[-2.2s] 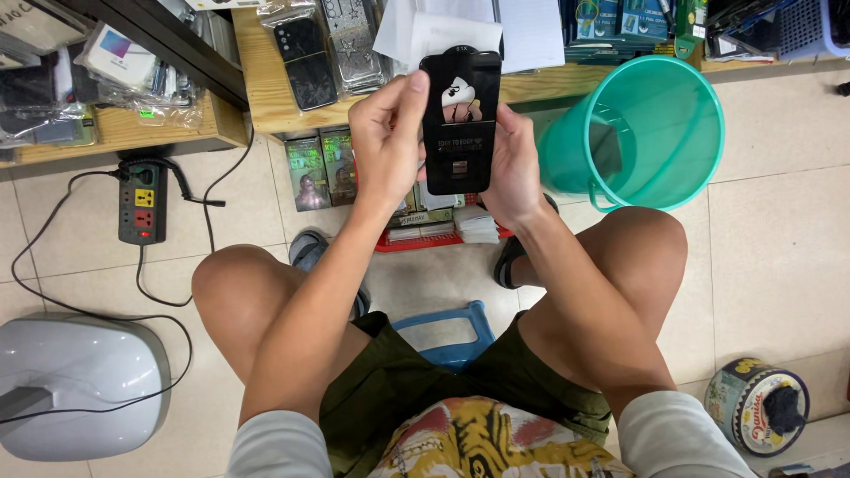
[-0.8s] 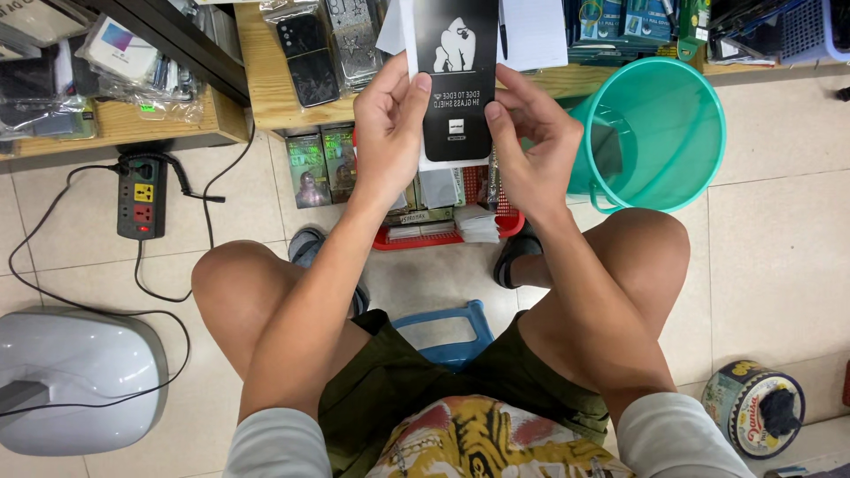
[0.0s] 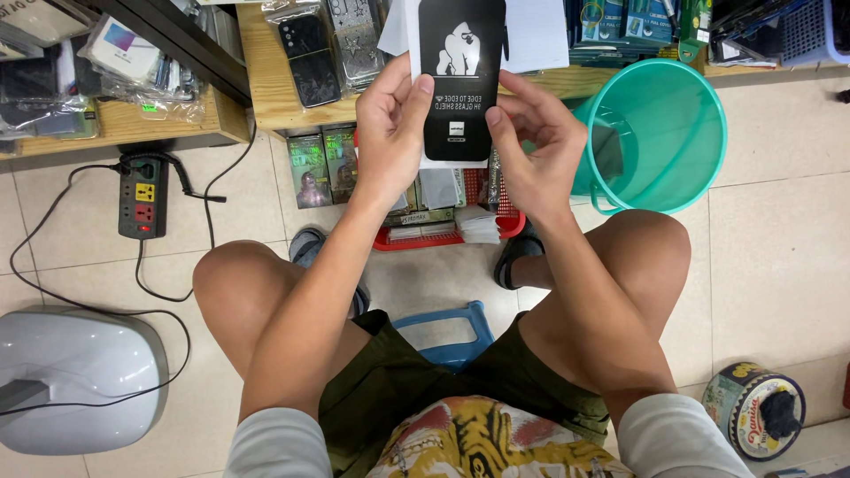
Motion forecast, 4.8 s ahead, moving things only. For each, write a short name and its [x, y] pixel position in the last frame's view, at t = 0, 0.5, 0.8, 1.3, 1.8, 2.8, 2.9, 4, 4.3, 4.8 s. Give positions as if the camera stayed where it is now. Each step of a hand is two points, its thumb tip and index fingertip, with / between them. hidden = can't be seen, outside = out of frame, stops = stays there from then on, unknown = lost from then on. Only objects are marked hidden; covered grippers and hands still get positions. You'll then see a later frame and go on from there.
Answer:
black gorilla-print screen protector: [461, 80] [483, 77] [526, 64] [606, 42] [540, 72] [541, 73] [543, 72] [521, 81] [604, 46] [556, 58]
white paper sleeve: [416, 64] [444, 87] [466, 104] [465, 116] [457, 124] [461, 138] [459, 137] [450, 163] [454, 165] [459, 166]
left hand: [429, 77]/[440, 50] [464, 104]/[458, 85] [455, 90]/[459, 103] [467, 109]/[463, 112] [468, 118]/[463, 121] [472, 156]/[452, 139] [472, 157]/[453, 138] [476, 123]/[458, 144] [477, 123]/[431, 148] [487, 134]/[482, 147]
right hand: [493, 109]/[503, 77] [458, 123]/[517, 61] [507, 109]/[509, 66] [580, 60]/[671, 5] [521, 108]/[515, 116] [521, 112]/[518, 116] [520, 109]/[519, 114] [501, 111]/[496, 112] [596, 61]/[718, 6] [548, 78]/[611, 13]

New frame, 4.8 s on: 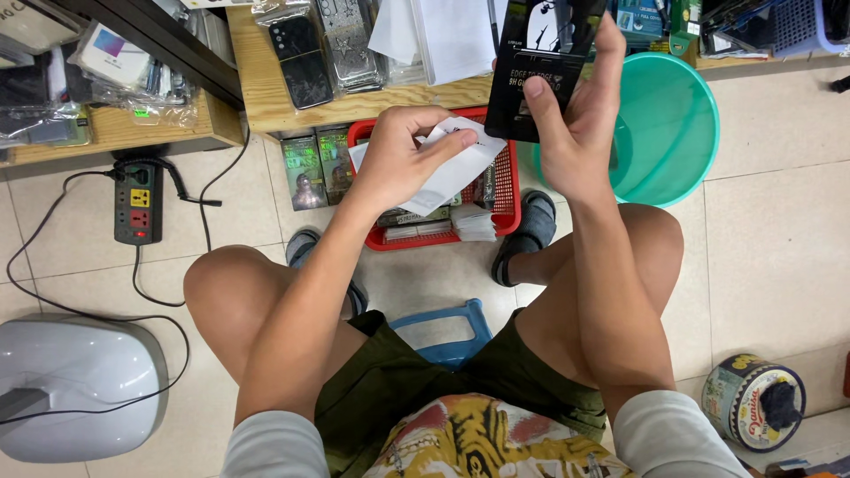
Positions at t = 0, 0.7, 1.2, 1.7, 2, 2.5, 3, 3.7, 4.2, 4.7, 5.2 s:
black gorilla-print screen protector: [542, 56] [515, 73] [492, 113] hidden hidden hidden hidden hidden hidden hidden hidden
white paper sleeve: [449, 166] [464, 182] [463, 183] [448, 165] [472, 118] [420, 90] [428, 165] hidden hidden [436, 190] [436, 190]
white paper sleeve: [360, 158] [360, 158] [360, 158] [360, 158] [360, 158] [360, 158] [360, 158] [360, 158] [269, 171] [252, 149] [417, 113]
left hand: [475, 133]/[471, 146] [485, 142]/[454, 167] [485, 143]/[437, 164] [463, 113]/[464, 102] [474, 133]/[470, 120] [428, 81]/[419, 70] [335, 59]/[313, 34] [335, 86]/[326, 61] [355, 88]/[351, 61] [415, 88]/[372, 55] [470, 94]/[437, 65]
right hand: [534, 75]/[595, 9] [497, 97]/[532, 72] [528, 78]/[522, 44] [466, 134]/[468, 112] [511, 85]/[522, 62] [446, 130]/[450, 112] [443, 176]/[446, 183] [404, 176]/[416, 179] [385, 148]/[392, 152] [414, 169]/[434, 175] [438, 181]/[459, 169]

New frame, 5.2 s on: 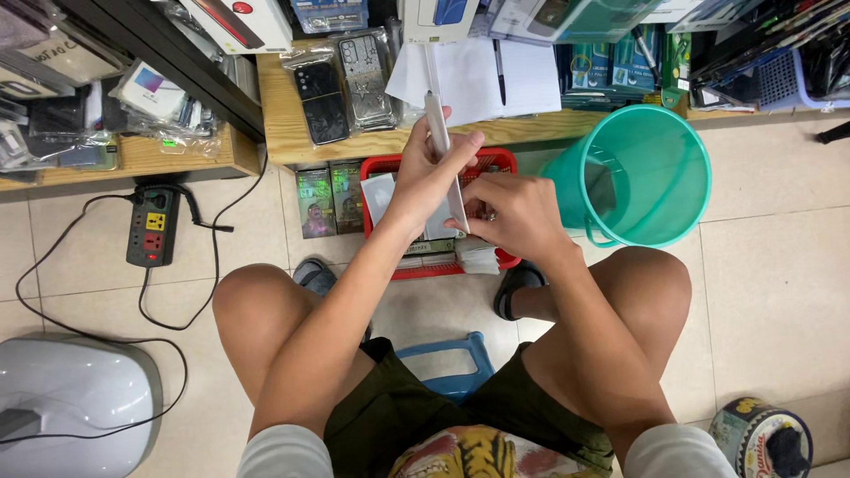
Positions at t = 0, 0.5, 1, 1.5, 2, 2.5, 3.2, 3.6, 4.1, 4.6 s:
white paper sleeve: [446, 162] [465, 155] [465, 153] [471, 179] [470, 175] [434, 124] [428, 86] [423, 85] [426, 89] [429, 89]
black gorilla-print screen protector: hidden [493, 148] [506, 139] [523, 150] [608, 102] [495, 147] [462, 141] [461, 144] [464, 145] [468, 144]
left hand: [479, 139]/[449, 112] [470, 185]/[465, 113] [463, 183]/[461, 113] [503, 226]/[492, 143] [505, 201]/[468, 109] [427, 118]/[441, 98] [431, 110]/[444, 98] [427, 114]/[438, 102] [428, 114]/[447, 105] [433, 119]/[451, 109]
right hand: [447, 215]/[468, 205] [507, 148]/[499, 143] [545, 126]/[538, 136] [517, 201]/[500, 134] [653, 116]/[621, 54] [543, 128]/[478, 111] [498, 144]/[444, 150] [494, 151]/[436, 145] stops

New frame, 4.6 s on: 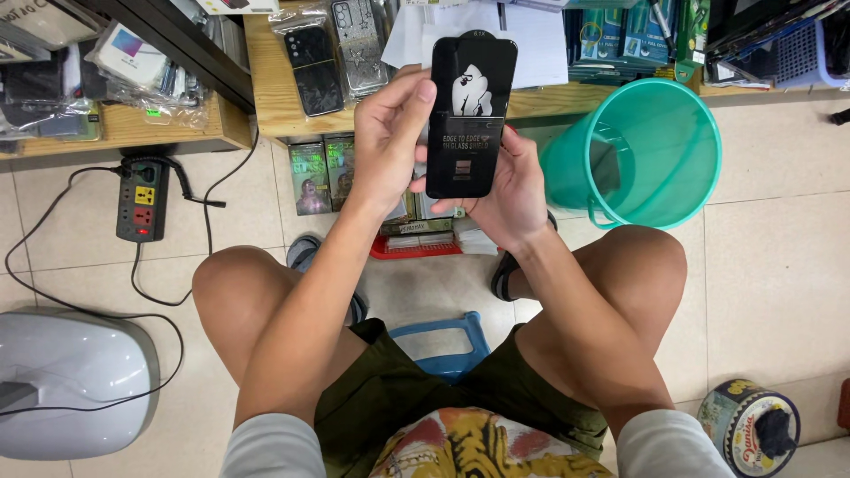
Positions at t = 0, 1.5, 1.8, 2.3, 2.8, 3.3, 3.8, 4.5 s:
white paper sleeve: [428, 56] [413, 65] [406, 65] [405, 68] [432, 85] [453, 123] [462, 142] [475, 145]
black gorilla-print screen protector: [469, 117] [447, 100] [449, 102] [447, 104] [472, 105] [579, 83] [544, 89] [549, 87]
left hand: [431, 87]/[451, 77] [411, 77]/[424, 99] [412, 75]/[432, 62] [414, 76]/[430, 53] [448, 94]/[442, 69] [461, 106]/[455, 128] [474, 131]/[472, 137] [488, 170]/[454, 171]
right hand: [502, 127]/[434, 124] [480, 131]/[486, 101] [482, 132]/[491, 100] [478, 137]/[492, 107] [453, 143]/[510, 82] [567, 95]/[579, 59] [537, 108]/[517, 102] [536, 106]/[528, 110]

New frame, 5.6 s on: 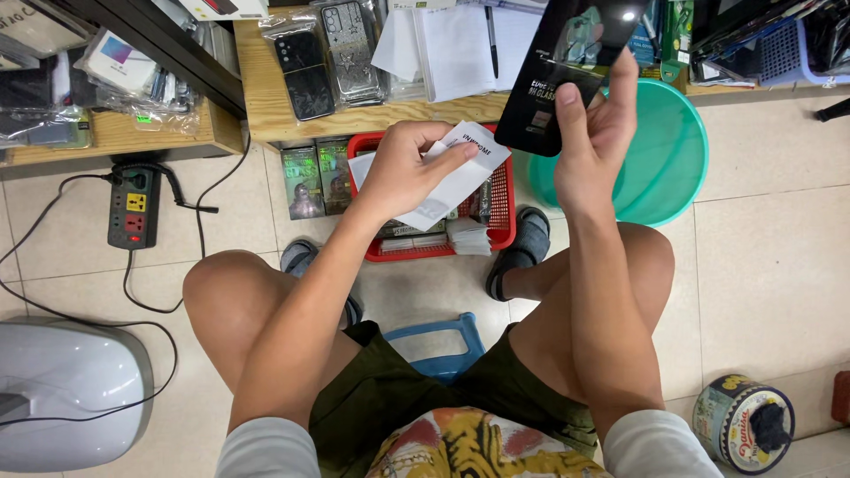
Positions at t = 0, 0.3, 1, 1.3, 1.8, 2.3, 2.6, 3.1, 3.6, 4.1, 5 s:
white paper sleeve: [449, 178] [450, 179] [452, 179] [454, 177] [461, 180] [472, 182] [474, 199] [455, 180] [457, 157] [404, 89] [426, 183]
black gorilla-print screen protector: [568, 66] [556, 67] [549, 72] [547, 74] [540, 79] [504, 91] [509, 110] hidden hidden hidden hidden
left hand: [474, 146]/[473, 158] [477, 151]/[480, 153] [482, 155]/[445, 176] [480, 155]/[454, 175] [484, 155]/[445, 176] [481, 148]/[463, 171] [486, 163]/[456, 183] [469, 135]/[476, 137] [471, 142]/[460, 151] [375, 73]/[354, 40] [337, 73]/[320, 50]
right hand: [566, 86]/[608, 34] [554, 87]/[581, 41] [551, 87]/[569, 45] [551, 87]/[572, 45] [540, 93]/[556, 65] [502, 114]/[530, 97] [551, 86]/[543, 50] [473, 136]/[477, 118] [486, 113]/[482, 105] [430, 144]/[425, 146] [439, 201]/[451, 198]

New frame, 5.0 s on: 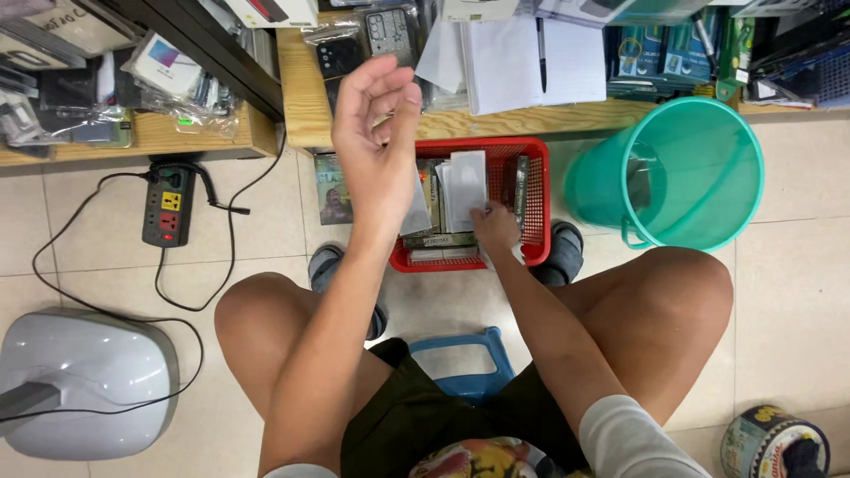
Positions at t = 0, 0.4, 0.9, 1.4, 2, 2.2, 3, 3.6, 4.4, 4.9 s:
white paper sleeve: [464, 191] [470, 213] stops
white paper sleeve: [416, 207] [426, 193] [443, 171] [465, 141] [485, 112] [511, 139] [534, 184] [495, 119] [500, 73] [502, 73]
black gorilla-print screen protector: hidden hidden hidden hidden [509, 72] [549, 116] [668, 121] [558, 157] [537, 149] [540, 150]
left hand: [412, 90]/[396, 65] [419, 101]/[416, 89] [441, 108]/[429, 80] [495, 111]/[464, 88] [526, 156]/[470, 87] [526, 178]/[501, 101] [554, 243]/[541, 157] [490, 125]/[507, 118] [504, 117]/[510, 96] [507, 118]/[513, 99]
right hand: [474, 210]/[485, 207] [423, 197]/[429, 199] [454, 176]/[458, 184] [475, 230]/[491, 197] [540, 165]/[543, 158] [588, 131]/[571, 127] [766, 142]/[692, 45] [620, 138]/[537, 127] [586, 137]/[506, 130] [589, 140]/[494, 138]

